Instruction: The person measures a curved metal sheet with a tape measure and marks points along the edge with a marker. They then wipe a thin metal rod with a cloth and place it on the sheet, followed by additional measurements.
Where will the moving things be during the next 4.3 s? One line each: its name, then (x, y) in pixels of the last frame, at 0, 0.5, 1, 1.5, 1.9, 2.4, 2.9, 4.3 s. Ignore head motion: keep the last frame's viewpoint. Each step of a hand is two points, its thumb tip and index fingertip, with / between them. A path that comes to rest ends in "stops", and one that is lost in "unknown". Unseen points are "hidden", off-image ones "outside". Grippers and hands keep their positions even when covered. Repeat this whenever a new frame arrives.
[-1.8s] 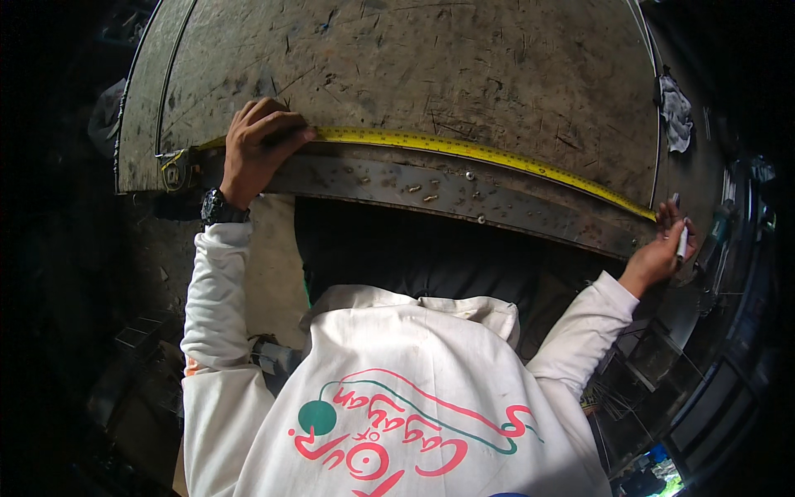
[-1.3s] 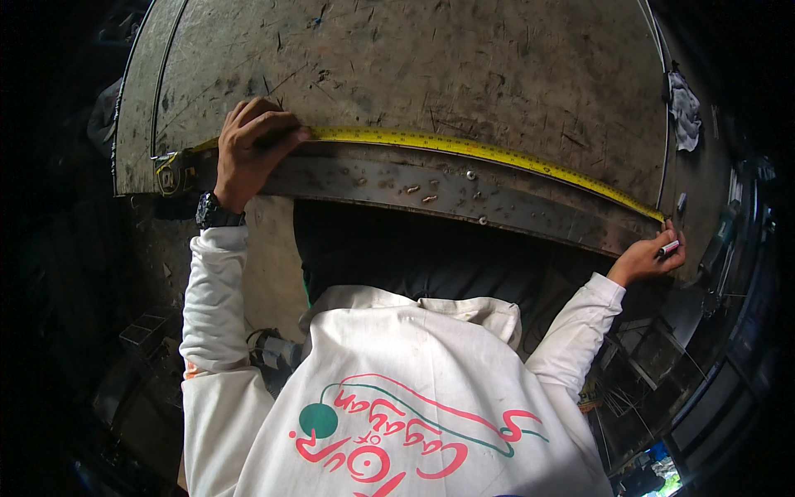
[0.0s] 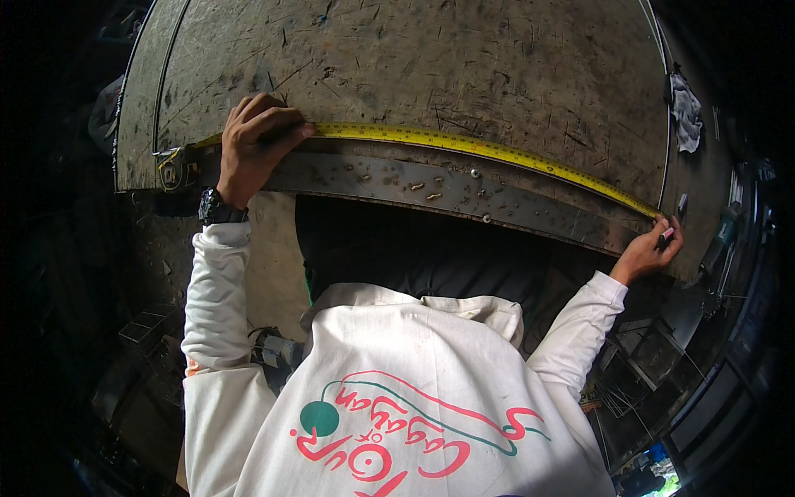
white marker pen: (666, 236) (666, 234) (666, 234) (666, 232) (667, 236) (493, 192) (490, 194) (542, 207)
right hand: (666, 221)/(670, 219) (665, 220)/(669, 217) (665, 219)/(669, 217) (664, 219)/(668, 217) (670, 223)/(672, 221) (463, 178)/(472, 164) (459, 176)/(476, 173) (506, 182)/(521, 181)

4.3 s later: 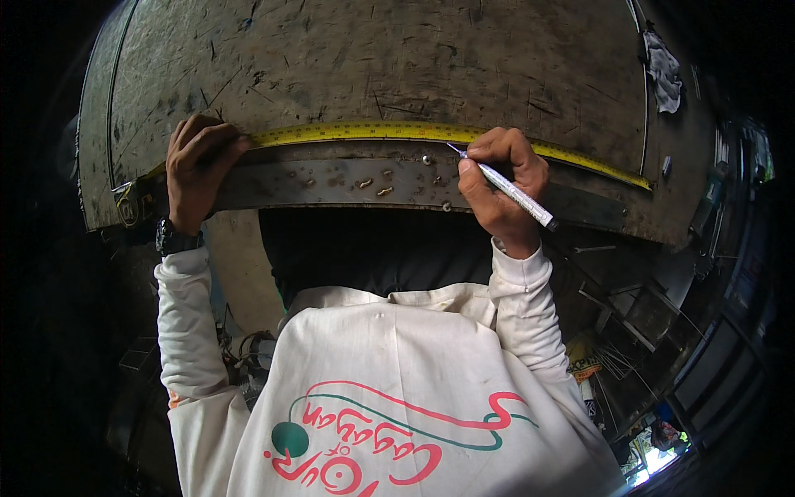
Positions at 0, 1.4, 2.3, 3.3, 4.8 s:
white marker pen: (507, 188) (493, 187) (493, 187) (489, 183) (524, 194)
right hand: (463, 164)/(480, 161) (447, 163)/(465, 162) (448, 163)/(465, 163) (443, 161)/(454, 159) (480, 166)/(495, 166)

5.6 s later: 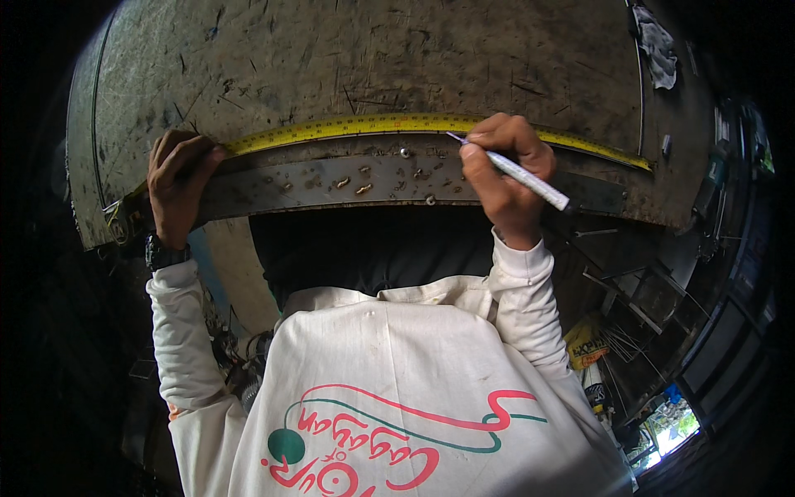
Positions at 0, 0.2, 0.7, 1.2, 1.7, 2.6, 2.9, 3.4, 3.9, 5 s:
yellow tape measure: (365, 124) (366, 122) (363, 122) (359, 122) (358, 126) (358, 126) (348, 131) (331, 138) (321, 143) (298, 153)
white marker pen: (518, 173) (560, 171) (615, 187) (570, 173) (542, 174) (621, 189) (616, 184) (569, 185) (564, 185) (590, 193)
left hand: (218, 153)/(208, 141) (218, 152)/(208, 141) (220, 153)/(208, 142) (216, 153)/(205, 142) (213, 156)/(204, 144) (214, 155)/(205, 143) (207, 158)/(199, 148) (196, 163)/(192, 151) (190, 167)/(187, 154) (178, 172)/(176, 159)
right hand: (468, 148)/(478, 148) (522, 140)/(530, 129) (596, 149)/(605, 138) (528, 148)/(535, 138) (496, 154)/(509, 152) (604, 164)/(605, 154) (596, 158)/(602, 147) (528, 165)/(539, 160) (523, 162)/(535, 159) (555, 175)/(567, 170)

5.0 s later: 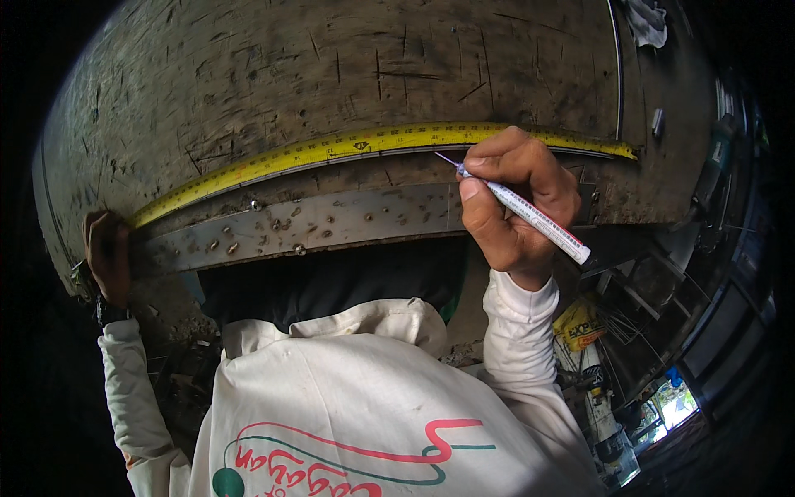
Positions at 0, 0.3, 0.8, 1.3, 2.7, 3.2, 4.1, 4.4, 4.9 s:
yellow tape measure: (224, 179) (223, 180) (227, 180) (226, 181) (213, 184) (210, 188) (205, 193) (200, 192) (194, 196)
white marker pen: (523, 210) (521, 209) (521, 208) (519, 207) (563, 204) (561, 209) (628, 201) (614, 204) (591, 203)
right hand: (466, 187)/(483, 179) (468, 181)/(478, 172) (469, 182)/(480, 174) (466, 181)/(480, 173) (508, 180)/(521, 168) (507, 179)/(520, 176) (602, 172)/(607, 151) (572, 178)/(580, 169) (542, 177)/(556, 173)

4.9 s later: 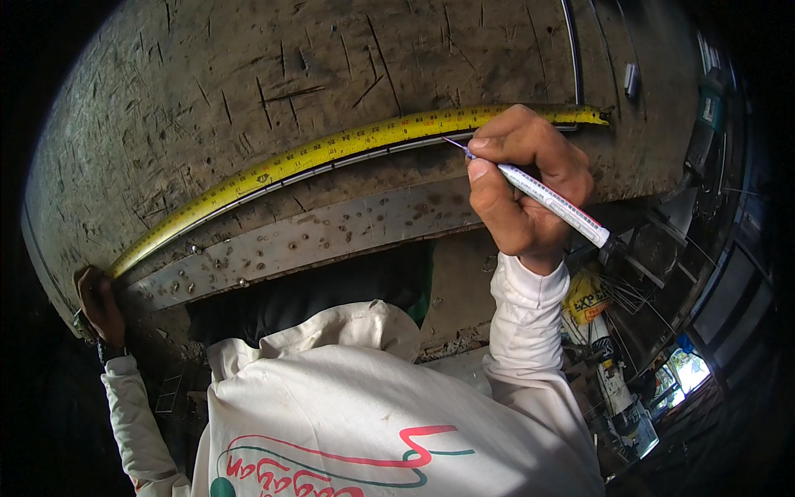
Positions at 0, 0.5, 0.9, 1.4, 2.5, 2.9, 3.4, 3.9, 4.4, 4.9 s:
yellow tape measure: (171, 226) (175, 222) (168, 222) (164, 220) (165, 220) (167, 218) (167, 210) (184, 196) (195, 180) (199, 178)
white marker pen: (540, 193) (615, 186) (586, 186) (568, 185) (605, 183) (610, 181) (650, 195) (639, 173) (638, 159) (638, 153)
left hand: (100, 279)/(95, 268) (102, 276)/(96, 267) (102, 276)/(97, 268) (102, 275)/(96, 266) (102, 277)/(97, 266) (102, 274)/(97, 265) (106, 270)/(100, 263) (111, 262)/(105, 256) (116, 254)/(107, 252) (118, 252)/(109, 251)
right hand: (475, 169)/(491, 162) (580, 164)/(588, 133) (536, 159)/(544, 149) (516, 158)/(528, 153) (558, 154)/(559, 146) (570, 157)/(571, 149) (656, 153)/(661, 147) (645, 146)/(651, 132) (641, 136)/(651, 123) (636, 134)/(648, 121)

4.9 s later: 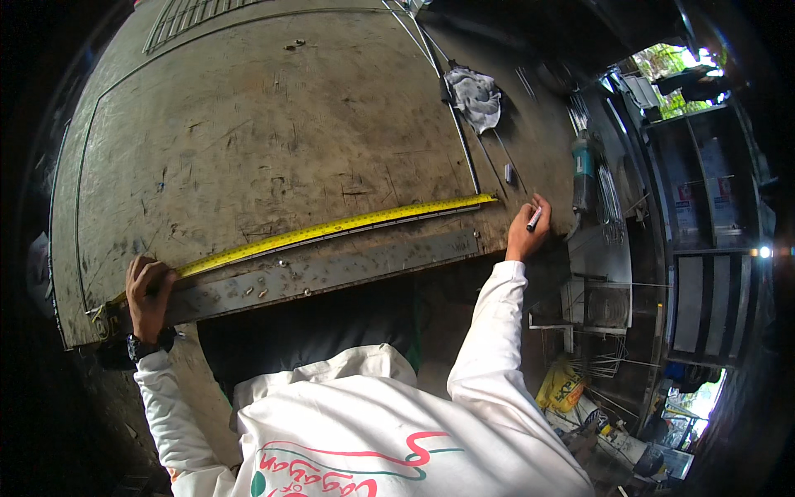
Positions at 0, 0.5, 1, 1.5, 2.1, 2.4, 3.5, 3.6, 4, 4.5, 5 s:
white marker pen: (535, 217) (536, 219) (534, 219) (522, 220) (524, 220) (525, 223) (526, 221) (528, 221) (526, 218) (514, 205) (518, 205)
right hand: (530, 206)/(535, 195) (530, 204)/(535, 196) (527, 202)/(530, 193) (503, 202)/(508, 193) (502, 203)/(509, 192) (502, 206)/(507, 195) (505, 204)/(509, 193) (507, 203)/(511, 193) (507, 198)/(510, 190) (502, 188)/(504, 174) (504, 188)/(506, 175)

